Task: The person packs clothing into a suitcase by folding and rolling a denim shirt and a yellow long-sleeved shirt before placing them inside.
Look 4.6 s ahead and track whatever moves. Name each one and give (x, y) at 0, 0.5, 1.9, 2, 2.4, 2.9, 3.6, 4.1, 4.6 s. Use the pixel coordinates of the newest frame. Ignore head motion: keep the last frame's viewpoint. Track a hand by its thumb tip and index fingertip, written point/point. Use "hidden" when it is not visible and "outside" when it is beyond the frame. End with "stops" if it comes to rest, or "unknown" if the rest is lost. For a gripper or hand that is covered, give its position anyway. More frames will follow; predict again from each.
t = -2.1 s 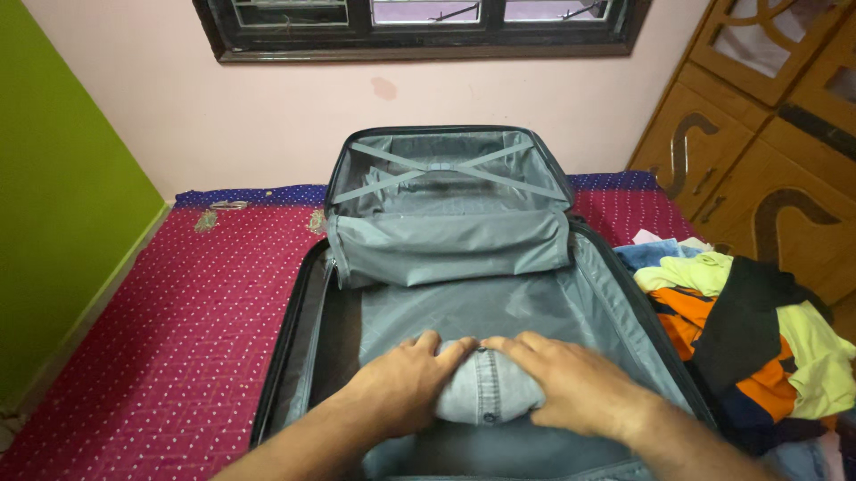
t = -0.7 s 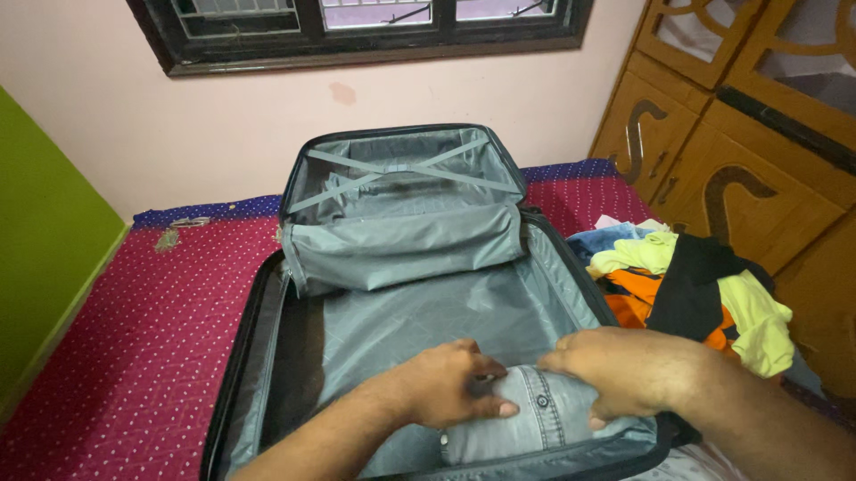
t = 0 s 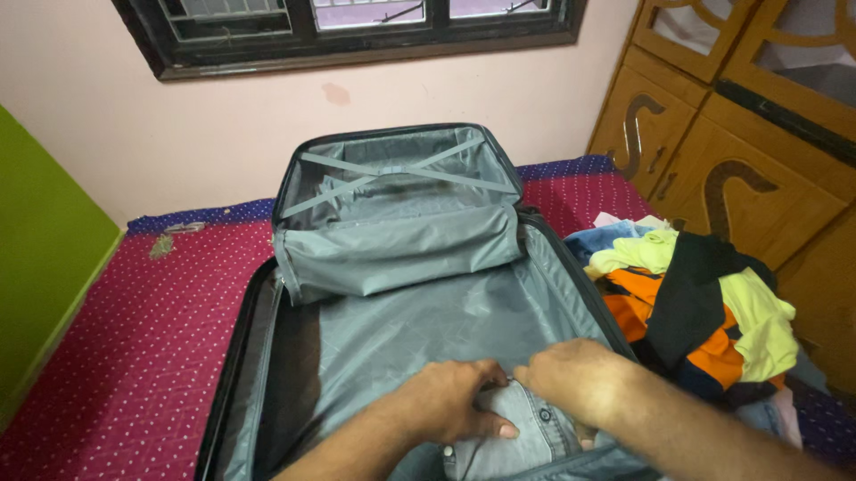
rolled light-grey denim shirt: (535, 430) (536, 434) (521, 411) stops
yellow long-sleeved shirt: (754, 315) (754, 315) (754, 315) (754, 315) (754, 315) (754, 315) (754, 315) (775, 301) (845, 248)
black garment: (690, 291) (690, 291) (690, 291) (690, 291) (690, 291) (690, 291) (728, 267) (718, 266) (732, 251)
left hand: (508, 440)/(497, 381) (504, 444)/(497, 390) (557, 333)/(549, 274) (570, 326)/(559, 266) (620, 301)/(609, 244) (685, 298)/(666, 246) (734, 290)/(737, 260) (739, 306)/(744, 284) (765, 319)/(747, 252)
right hand: (598, 438)/(531, 382) (613, 424)/(552, 385) (564, 329)/(566, 275) (575, 314)/(583, 264) (632, 295)/(643, 253) (703, 289)/(713, 257) (777, 321)/(773, 299) (779, 322)/(776, 317) outside

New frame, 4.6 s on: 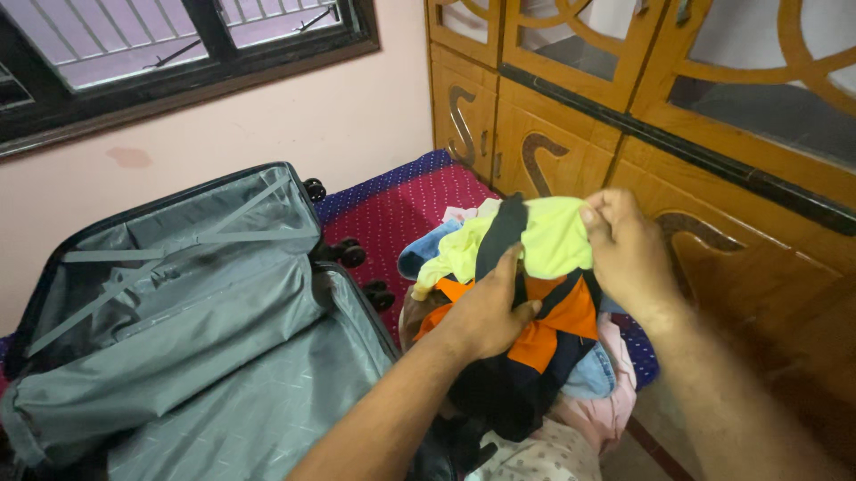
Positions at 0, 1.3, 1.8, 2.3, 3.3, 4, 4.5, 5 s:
yellow long-sleeved shirt: (551, 240) (404, 258) outside outside outside outside outside outside
black garment: (500, 247) (449, 365) stops
left hand: (536, 309)/(513, 245) (485, 171)/(468, 106) (302, 238)/(230, 102) (28, 311)/outside (92, 409)/(99, 388) (26, 369)/(53, 361) outside outside
right hand: (586, 211)/(593, 207) (480, 229)/(483, 176) (311, 222)/(313, 162) (109, 336)/(105, 277) (189, 365)/(175, 351) (163, 298)/(147, 270) (177, 444)/(179, 393) (183, 296)/(176, 310)

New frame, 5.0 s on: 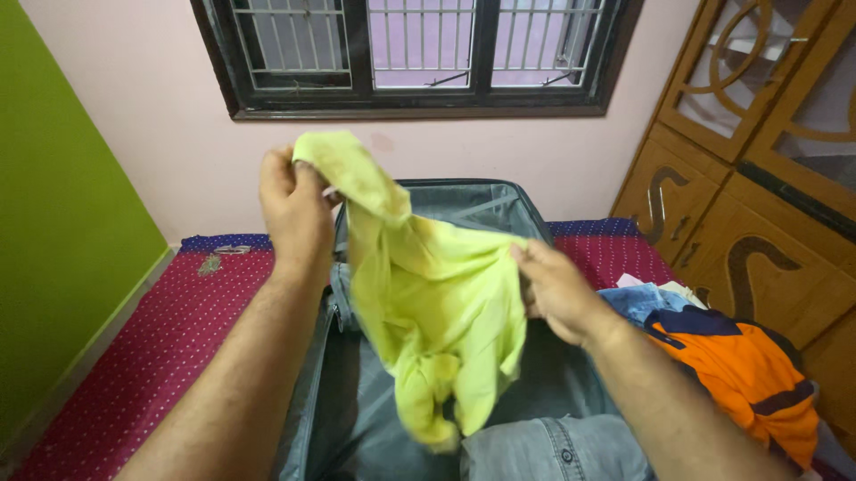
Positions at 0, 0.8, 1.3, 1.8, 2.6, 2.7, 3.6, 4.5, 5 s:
yellow long-sleeved shirt: (441, 294) (517, 306) (456, 349) (462, 278) (491, 345) (487, 341) (455, 316) (461, 285) (465, 298)
left hand: (304, 159)/(312, 149) (469, 326)/(463, 306) (412, 222)/(418, 242) (377, 183)/(392, 178) (465, 319)/(439, 261) (451, 306)/(442, 266) (403, 291)/(398, 225) (390, 205)/(389, 204) (375, 199)/(354, 176)
right hand: (516, 249)/(496, 257) (567, 189)/(553, 173) (462, 299)/(476, 275) (452, 332)/(443, 322) (487, 282)/(480, 248) (493, 284)/(490, 258) (543, 293)/(521, 255) (598, 183)/(582, 170) (582, 177)/(576, 178)

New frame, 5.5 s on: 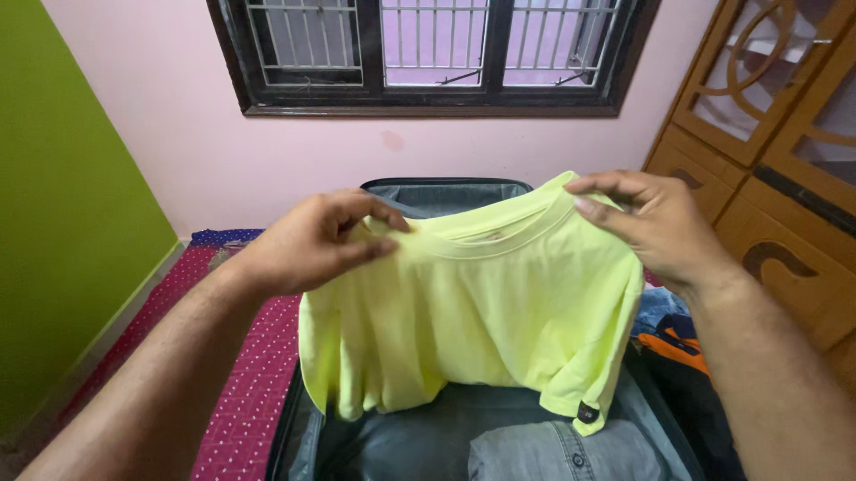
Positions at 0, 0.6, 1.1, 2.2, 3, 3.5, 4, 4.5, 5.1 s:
yellow long-sleeved shirt: (475, 307) (477, 252) (467, 296) (474, 257) (448, 194) (458, 263) (470, 92) (445, 213) (441, 283)
left hand: (390, 245)/(404, 221) (330, 126)/(323, 135) (363, 183)/(375, 174) (333, 168)/(351, 184) (352, 97)/(351, 109) (375, 236)/(365, 241) (361, 55)/(348, 33) (367, 206)/(355, 200) (354, 328)/(316, 295)
right hand: (582, 205)/(570, 189) (620, 146)/(620, 103) (592, 170)/(578, 133) (590, 136)/(582, 157) (586, 74)/(571, 85) (544, 168)/(544, 184) (578, 47)/(570, 25) (550, 189)/(558, 188) (548, 323)/(574, 278)

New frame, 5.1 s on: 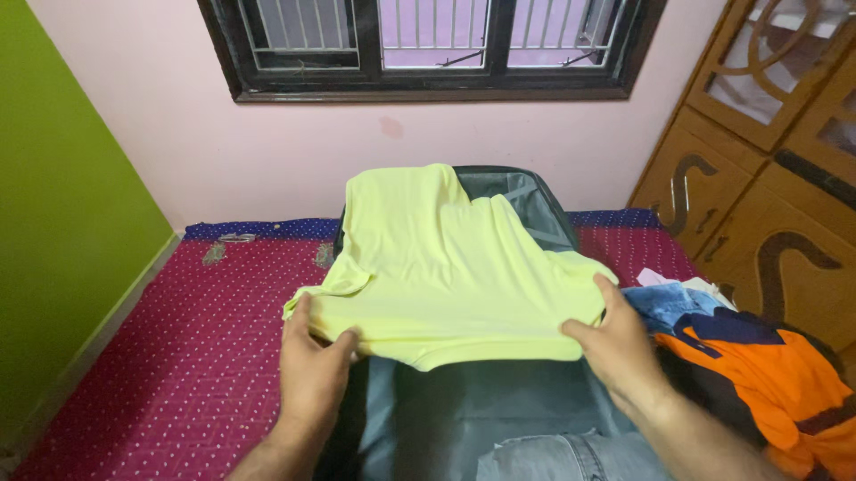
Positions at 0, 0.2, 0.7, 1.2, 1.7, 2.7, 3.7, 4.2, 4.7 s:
yellow long-sleeved shirt: (448, 281) (456, 293) (460, 335) (454, 350) (453, 346) (448, 318) (454, 332) (457, 312) (451, 320)
left hand: (355, 332)/(313, 295) (359, 352)/(327, 311) (336, 411)/(298, 353) (340, 461)/(286, 408) (314, 421)/(299, 403) (352, 429)/(288, 378) (348, 442)/(360, 387) (347, 463)/(348, 460) (338, 462)/(334, 458)
right hand: (564, 324)/(592, 274) (576, 348)/(617, 298) (586, 412)/(628, 369) (604, 458)/(630, 399) (602, 459)/(611, 385) (384, 361)/(385, 339) (431, 309)/(426, 289) (414, 347)/(407, 337) (423, 389)/(410, 356)

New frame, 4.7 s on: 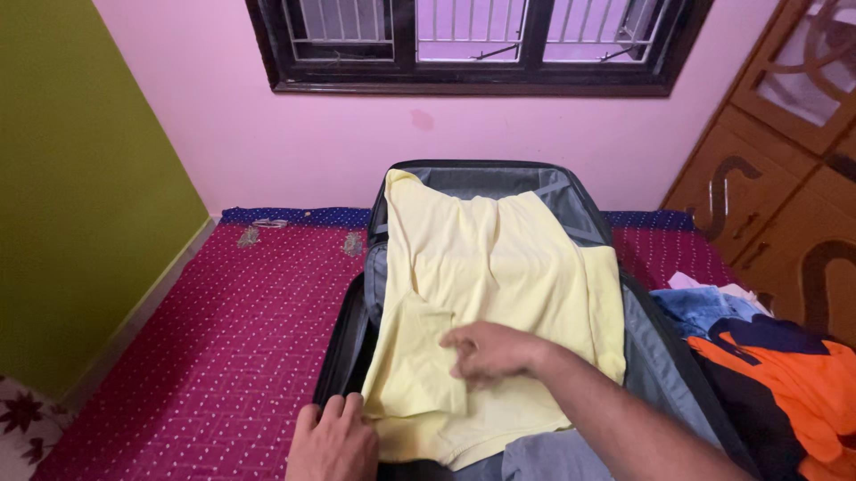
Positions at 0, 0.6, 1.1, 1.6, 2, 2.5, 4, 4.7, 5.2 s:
left hand: (369, 439)/(365, 436) (524, 408)/(509, 400) (627, 418)/(607, 397) (616, 408)/(617, 371) (574, 408)/(580, 401) (543, 378)/(518, 354) (557, 374)/(547, 361) (539, 373)/(529, 351) (536, 378)/(528, 359)
right hand: (454, 376)/(441, 343) (611, 261)/(616, 241) (600, 264)/(612, 254) (606, 267)/(613, 250) (564, 240)/(566, 239) (564, 301)/(553, 275) (612, 274)/(608, 275) (580, 296)/(580, 273) (559, 301)/(571, 276)

